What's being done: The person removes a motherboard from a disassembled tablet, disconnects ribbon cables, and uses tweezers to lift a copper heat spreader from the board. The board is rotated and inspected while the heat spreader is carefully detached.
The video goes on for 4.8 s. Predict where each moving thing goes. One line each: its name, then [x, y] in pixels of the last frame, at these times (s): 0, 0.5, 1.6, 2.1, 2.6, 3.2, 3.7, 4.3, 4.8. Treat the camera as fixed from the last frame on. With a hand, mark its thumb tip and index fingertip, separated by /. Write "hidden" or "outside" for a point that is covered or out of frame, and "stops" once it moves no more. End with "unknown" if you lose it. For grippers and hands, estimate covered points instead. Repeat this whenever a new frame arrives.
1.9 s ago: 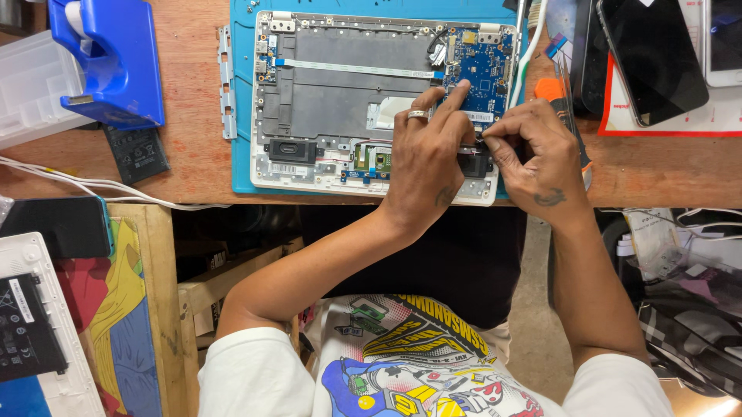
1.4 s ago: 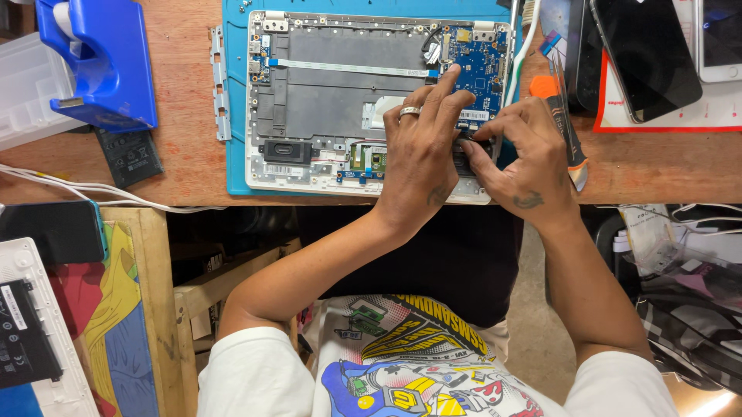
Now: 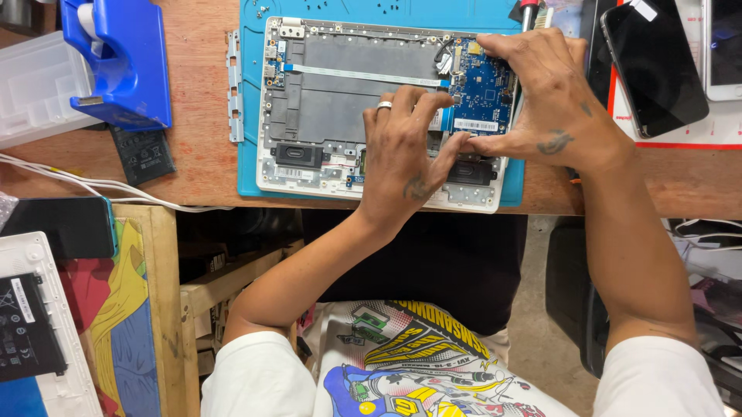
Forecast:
blue motherboard with copper heat spreader: [482, 85] [484, 87] [494, 68] [497, 59] [492, 72] [557, 29] [528, 43] [594, 21] [532, 47]
left hand: [465, 136]/[448, 102] [455, 130]/[449, 91] [442, 124]/[445, 121] [453, 87]/[444, 92] [457, 40]/[449, 45] [462, 57]/[459, 56] [469, 39]/[465, 60] [474, 52]/[473, 59] [460, 100]/[453, 116]
right hand: [463, 153]/[480, 44] [464, 150]/[479, 43] [487, 124]/[503, 21] [520, 94]/[511, 22] [484, 119]/[504, 20] [614, 33]/[559, 24] [562, 72]/[541, 9] [694, 19]/outside [621, 21]/[545, 26]

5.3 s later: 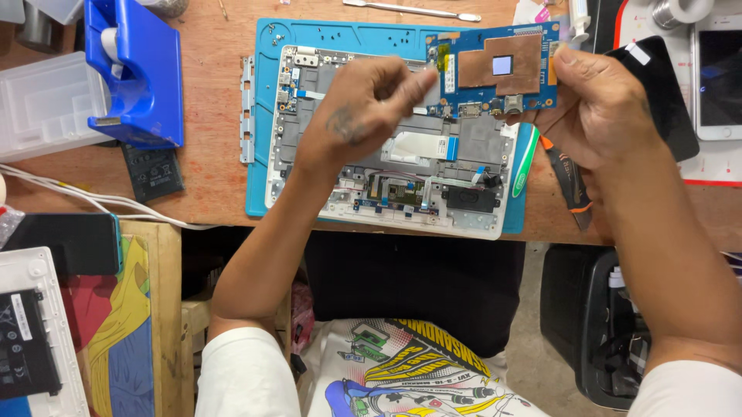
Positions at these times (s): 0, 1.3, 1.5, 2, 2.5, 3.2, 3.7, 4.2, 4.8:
blue motherboard with copper heat spreader: [496, 68] [482, 68] [483, 69] [482, 73] [491, 76] [491, 64] [489, 60] [489, 57] [485, 49]
left hand: [426, 82]/[407, 111] [442, 73]/[439, 29] [456, 83]/[440, 33] [443, 87]/[443, 30] [433, 84]/[441, 29] [450, 83]/[451, 71] [449, 80]/[457, 61] [450, 82]/[457, 68] [448, 69]/[449, 56]
right hand: [571, 54]/[521, 66] [551, 57]/[518, 64] [551, 58]/[519, 66] [549, 62]/[525, 73] [556, 56]/[528, 65] [552, 54]/[530, 50] [524, 73]/[568, 47] [499, 82]/[548, 45] [496, 88]/[534, 63]

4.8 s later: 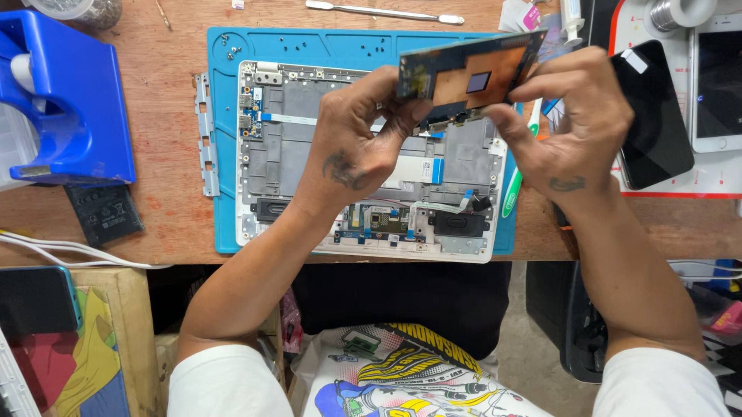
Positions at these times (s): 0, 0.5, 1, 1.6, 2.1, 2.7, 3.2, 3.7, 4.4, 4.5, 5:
blue motherboard with copper heat spreader: [471, 79] [459, 98] [435, 94] [429, 103] [437, 113] [433, 116] [446, 121] [466, 132] [470, 139] [471, 139] [370, 91]
left hand: [430, 106]/[430, 91] [425, 104]/[432, 100] [446, 150]/[403, 26] [434, 142]/[419, 53] [449, 157]/[430, 63] [447, 158]/[435, 62] [447, 183]/[447, 54] [454, 196]/[472, 68] [462, 193]/[501, 73] [458, 196]/[491, 68] [348, 83]/[403, 65]
right hand: [484, 117]/[526, 92] [517, 117]/[522, 57] [495, 132]/[476, 89] [467, 158]/[474, 98] [463, 163]/[475, 105] [468, 156]/[480, 132] [473, 151]/[494, 105] [475, 154]/[499, 98] [474, 142]/[510, 102] [490, 130]/[515, 97] [646, 58]/[637, 53]

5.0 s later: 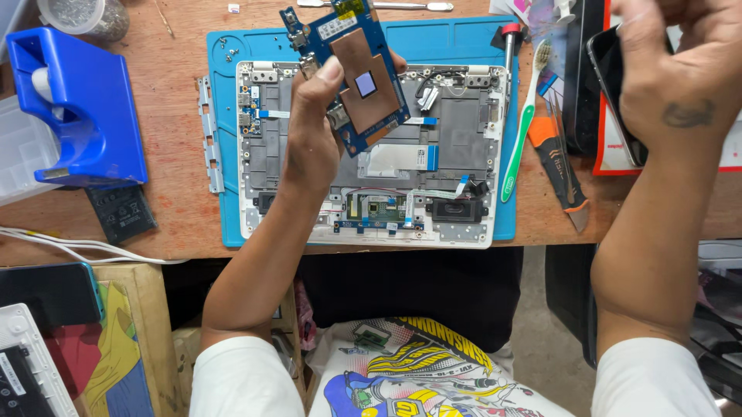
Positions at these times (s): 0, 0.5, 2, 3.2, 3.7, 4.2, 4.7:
blue motherboard with copper heat spreader: [355, 76] [355, 80] [234, 233] [245, 229] [255, 227] stops
metal tweezers: [560, 130] [561, 138] [326, 252] [344, 247] [341, 249] [347, 251] [351, 251]
left hand: [332, 69]/[386, 50] [320, 56]/[331, 24] [168, 248]/[195, 173] [172, 245]/[208, 164] [181, 234]/[219, 166] [169, 243]/[214, 170] [172, 249]/[215, 171]
right hand: [631, 26]/[622, 23] [557, 169]/[577, 167] [343, 252]/[309, 249] [356, 249]/[328, 246] [354, 244]/[328, 245] [367, 249]/[336, 249] [368, 251]/[337, 248]

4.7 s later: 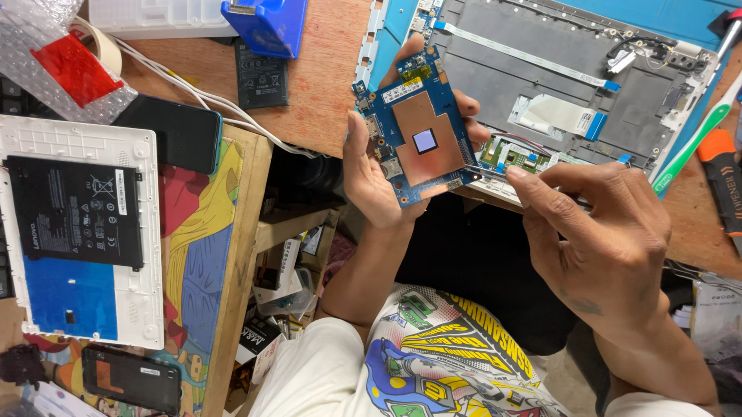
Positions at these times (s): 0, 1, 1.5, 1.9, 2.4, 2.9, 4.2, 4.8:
metal tweezers: [524, 181] [527, 180] [525, 179] [525, 179] [522, 178] [528, 188] [539, 187] [538, 188]

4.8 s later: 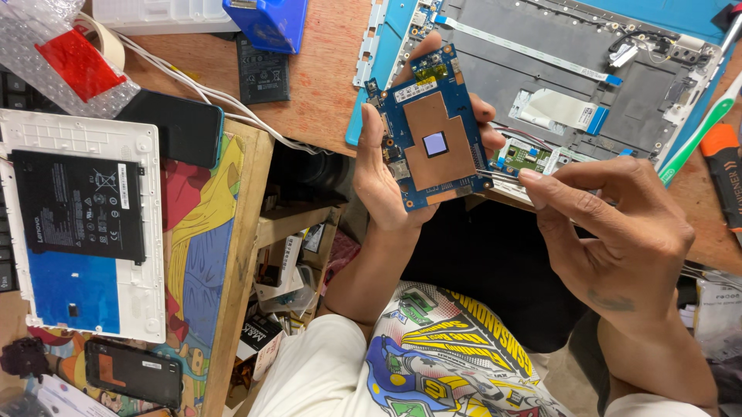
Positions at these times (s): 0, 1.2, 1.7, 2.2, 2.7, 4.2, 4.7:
blue motherboard with copper heat spreader: [431, 132] [451, 159] [453, 155] [459, 159] [465, 166] stops
metal tweezers: [543, 183] [559, 170] [554, 162] [588, 158] [563, 167] stops
left hand: [354, 109]/[427, 54] [392, 128]/[481, 74] [393, 117]/[486, 69] [401, 122]/[494, 75] [410, 127]/[503, 87] stops
right hand: [539, 190]/[531, 171] [576, 183]/[549, 160] [554, 169]/[544, 152] [596, 169]/[575, 151] [580, 178]/[551, 162] [573, 172]/[547, 166] [569, 179]/[551, 166]

